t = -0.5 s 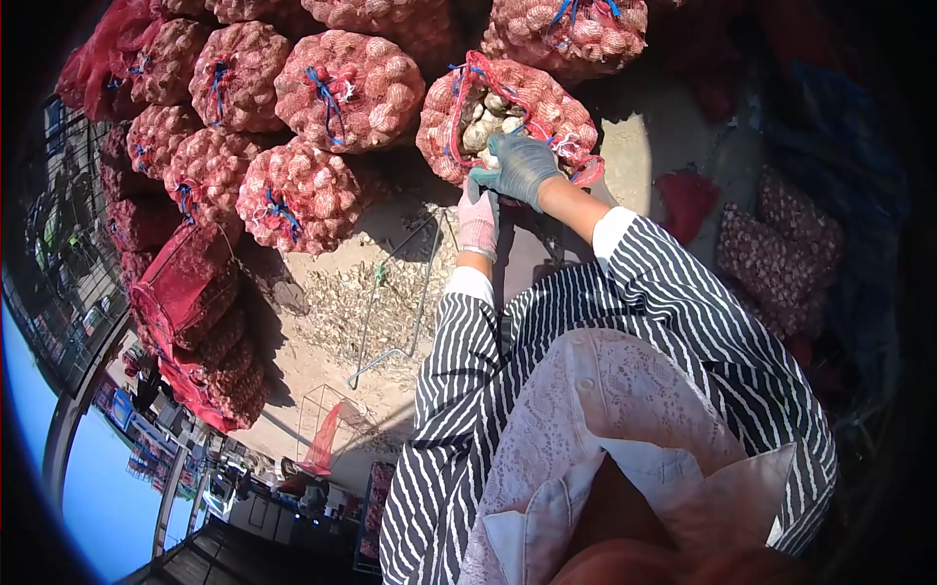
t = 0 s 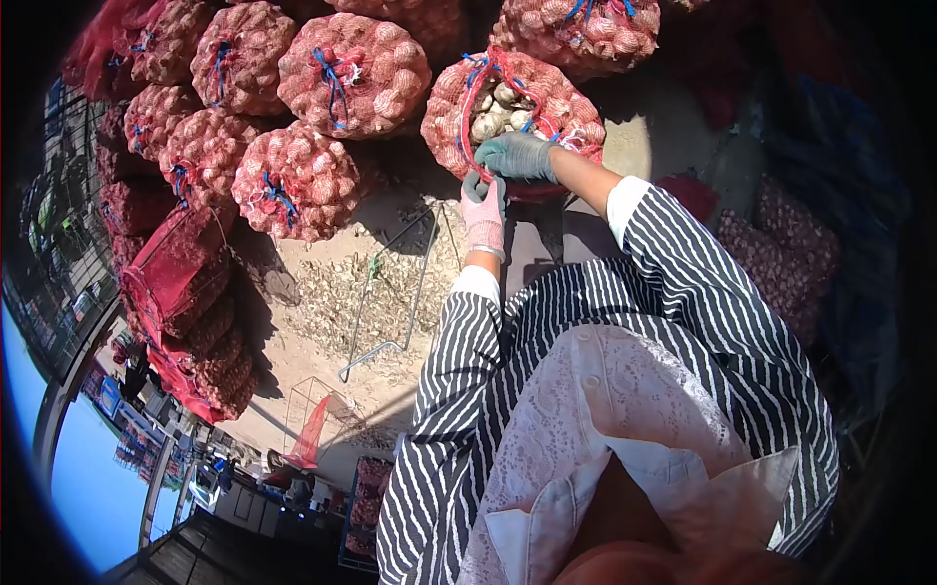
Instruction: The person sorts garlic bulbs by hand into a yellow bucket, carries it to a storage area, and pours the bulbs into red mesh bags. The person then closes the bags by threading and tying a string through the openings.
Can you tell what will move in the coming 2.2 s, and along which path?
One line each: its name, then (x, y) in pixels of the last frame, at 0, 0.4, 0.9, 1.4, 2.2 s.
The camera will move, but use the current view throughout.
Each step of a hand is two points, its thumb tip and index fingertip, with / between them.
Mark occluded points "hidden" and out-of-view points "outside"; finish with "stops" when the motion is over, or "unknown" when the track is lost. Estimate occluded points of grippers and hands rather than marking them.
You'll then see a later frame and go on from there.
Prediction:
left hand: (489, 177)/(481, 169) (474, 183)/(472, 171) (503, 210)/(467, 173) (475, 181)/(464, 176) (505, 207)/(464, 191)
right hand: (486, 163)/(484, 169) (482, 173)/(489, 168) (588, 175)/(580, 172) (516, 187)/(516, 183) (519, 186)/(514, 185)

